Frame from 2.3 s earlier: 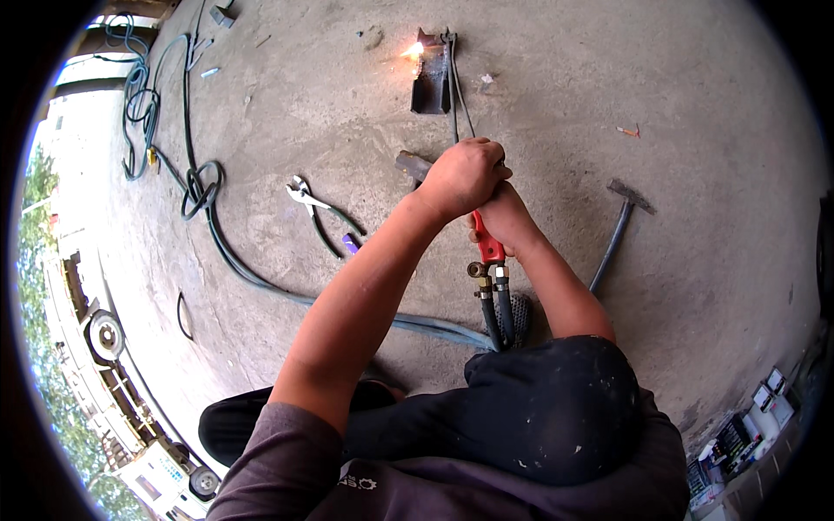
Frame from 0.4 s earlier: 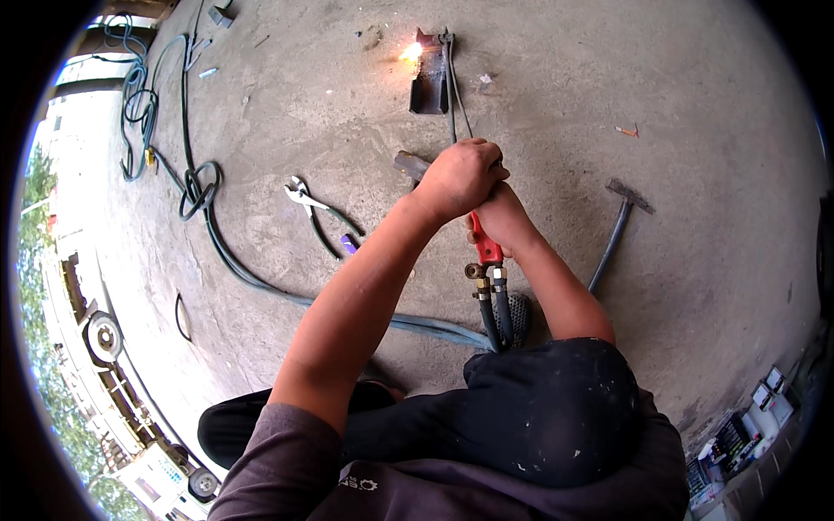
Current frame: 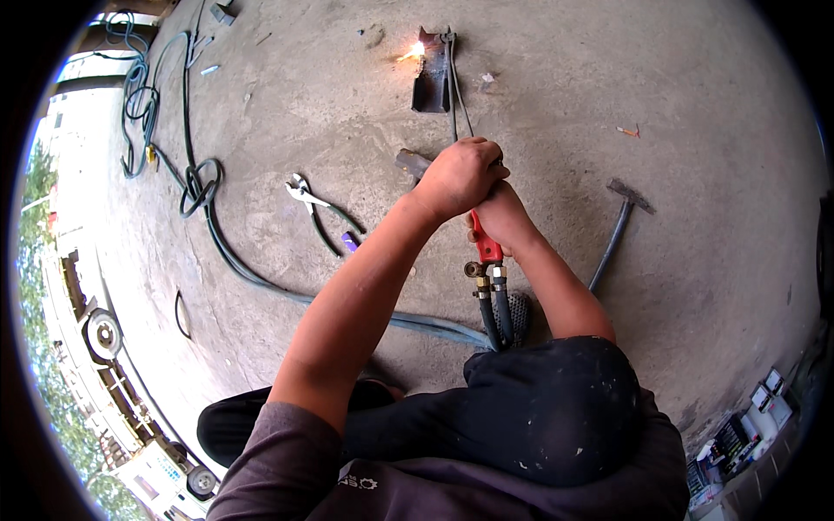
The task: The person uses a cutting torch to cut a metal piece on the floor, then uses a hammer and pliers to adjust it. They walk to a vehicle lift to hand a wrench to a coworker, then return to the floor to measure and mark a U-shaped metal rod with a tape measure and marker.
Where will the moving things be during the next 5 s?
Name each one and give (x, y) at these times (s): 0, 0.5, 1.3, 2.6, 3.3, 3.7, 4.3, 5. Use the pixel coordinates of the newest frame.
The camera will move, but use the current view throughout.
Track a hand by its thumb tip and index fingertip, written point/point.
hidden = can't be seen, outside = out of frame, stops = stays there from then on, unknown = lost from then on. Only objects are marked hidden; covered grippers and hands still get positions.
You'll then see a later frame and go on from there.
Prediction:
red-handled cutting torch: (485, 238) (485, 238) (490, 267) (552, 226) (600, 179) (586, 162) (583, 146) (583, 146)
right hand: (472, 198)/(468, 201) (469, 193)/(469, 201) (466, 216)/(472, 226) (561, 199)/(564, 216) (588, 167)/(600, 167) (587, 147)/(590, 159) (590, 287)/(605, 281) (584, 269)/(596, 265)

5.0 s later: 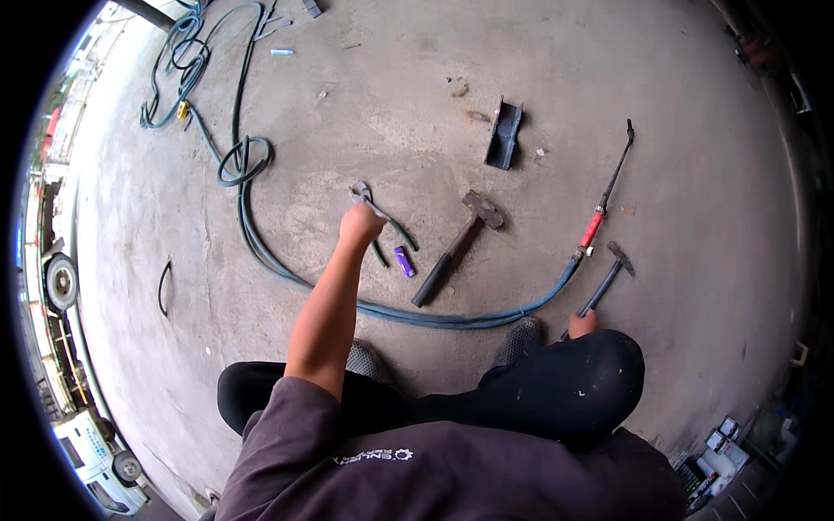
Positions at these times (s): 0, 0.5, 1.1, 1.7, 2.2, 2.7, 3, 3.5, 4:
green-handled pliers: (378, 215) (371, 202) (510, 198) (482, 267) (471, 187) (460, 178) (466, 182) (462, 183) (456, 178)
left hand: (387, 223)/(370, 219) (376, 227)/(376, 223) (481, 249)/(486, 244) (488, 283)/(499, 275) (456, 213)/(472, 204) (443, 205)/(440, 197) (460, 211)/(450, 200) (458, 209)/(447, 203) (445, 212)/(431, 196)
right hand: (575, 313)/(583, 312) (518, 280)/(525, 266) (557, 234)/(596, 218) (492, 295)/(481, 290) (489, 327)/(488, 321) (493, 328)/(493, 324) (493, 329)/(495, 326) stops

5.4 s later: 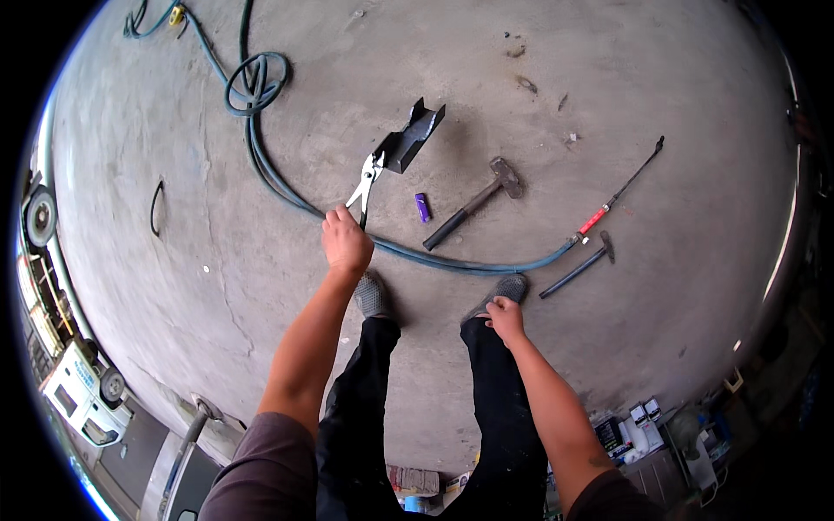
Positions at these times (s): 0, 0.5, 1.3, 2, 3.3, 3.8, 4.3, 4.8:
notched steel channel piece: (410, 137) (405, 158) (399, 161) (392, 161) (398, 158) (409, 160) (340, 171) (245, 361)
green-handled pliers: (364, 189) (364, 206) (366, 202) (365, 203) (365, 202) (385, 216) (365, 236) (284, 393)
short sledgehammer: (476, 202) (480, 207) (425, 186) (418, 197) (440, 133) (459, 191) (497, 205) (497, 205)
left hand: (353, 228)/(344, 211) (345, 234)/(340, 220) (353, 225)/(343, 212) (350, 226)/(340, 213) (354, 225)/(345, 211) (374, 240)/(367, 226) (381, 263)/(377, 271) (296, 422)/(292, 418)
right hand: (488, 303)/(487, 302) (455, 219)/(459, 226) (429, 237)/(442, 225) (428, 249)/(440, 234) (447, 181)/(457, 173) (457, 225)/(467, 223) (556, 288)/(571, 276) (579, 458)/(588, 445)

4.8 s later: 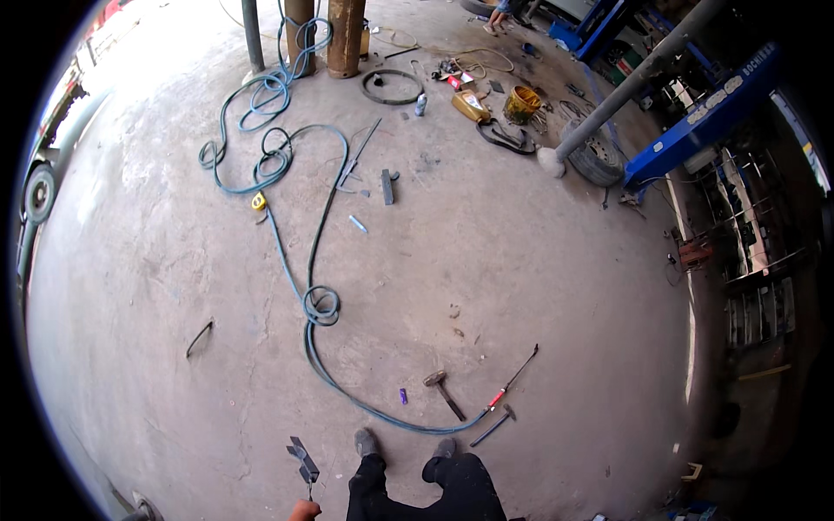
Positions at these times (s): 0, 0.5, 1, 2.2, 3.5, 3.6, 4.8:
notched steel channel piece: (302, 458) (321, 377) (359, 256) (491, 24) (526, 2) outside (514, 6)
green-handled pliers: (310, 491) (324, 415) (355, 292) (474, 27) outside outside outside
left hand: (319, 510)/(312, 511) (314, 405)/(306, 406) (363, 305)/(353, 309) (469, 27)/(465, 27) outside outside outside
right hand: (516, 507)/(521, 504) (530, 400)/(529, 403) (585, 219)/(586, 220) (556, 102)/(558, 109) (542, 48)/(544, 55) (546, 44)/(548, 50) (509, 27)/(509, 27)

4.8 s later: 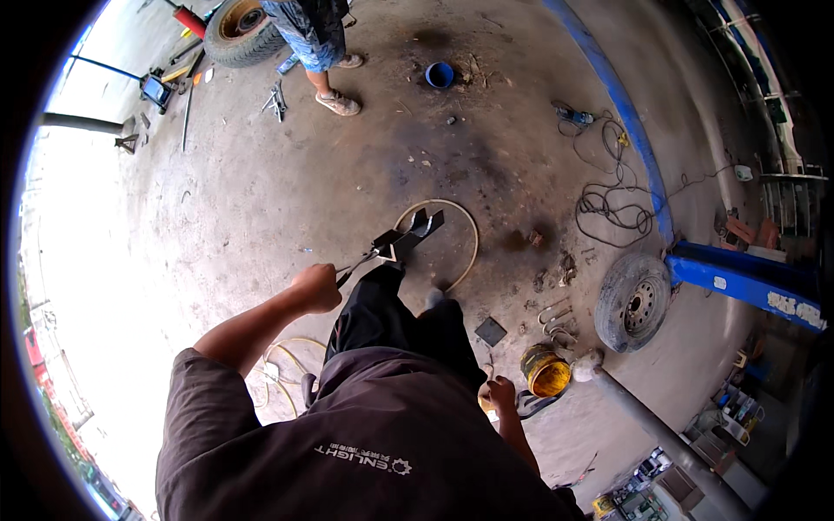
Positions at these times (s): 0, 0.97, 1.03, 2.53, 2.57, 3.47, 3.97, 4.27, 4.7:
notched steel channel piece: (412, 234) (228, 189) (225, 190) (209, 144) (207, 142) (278, 164) (434, 119) (678, 33) hidden
green-handled pliers: (356, 266) (217, 235) (214, 232) (196, 172) (195, 170) (249, 139) (343, 103) outside hidden
small silver wrench: (491, 366) hidden hidden (296, 142) (302, 145) (370, 243) (429, 322) (585, 218) (720, 147)
left hand: (325, 293)/(325, 287) (215, 255)/(212, 255) (211, 251)/(208, 251) (187, 190)/(189, 190) (186, 189)/(187, 189) (222, 186)/(221, 183) (288, 120)/(297, 101) outside unknown
right hand: (486, 381)/(489, 385) (360, 157)/(367, 153) (337, 135)/(344, 133) (296, 151)/(296, 156) (301, 158)/(300, 162) (335, 290)/(331, 293) (411, 330)/(407, 332) (563, 240)/(550, 249) (707, 155)/(691, 170)

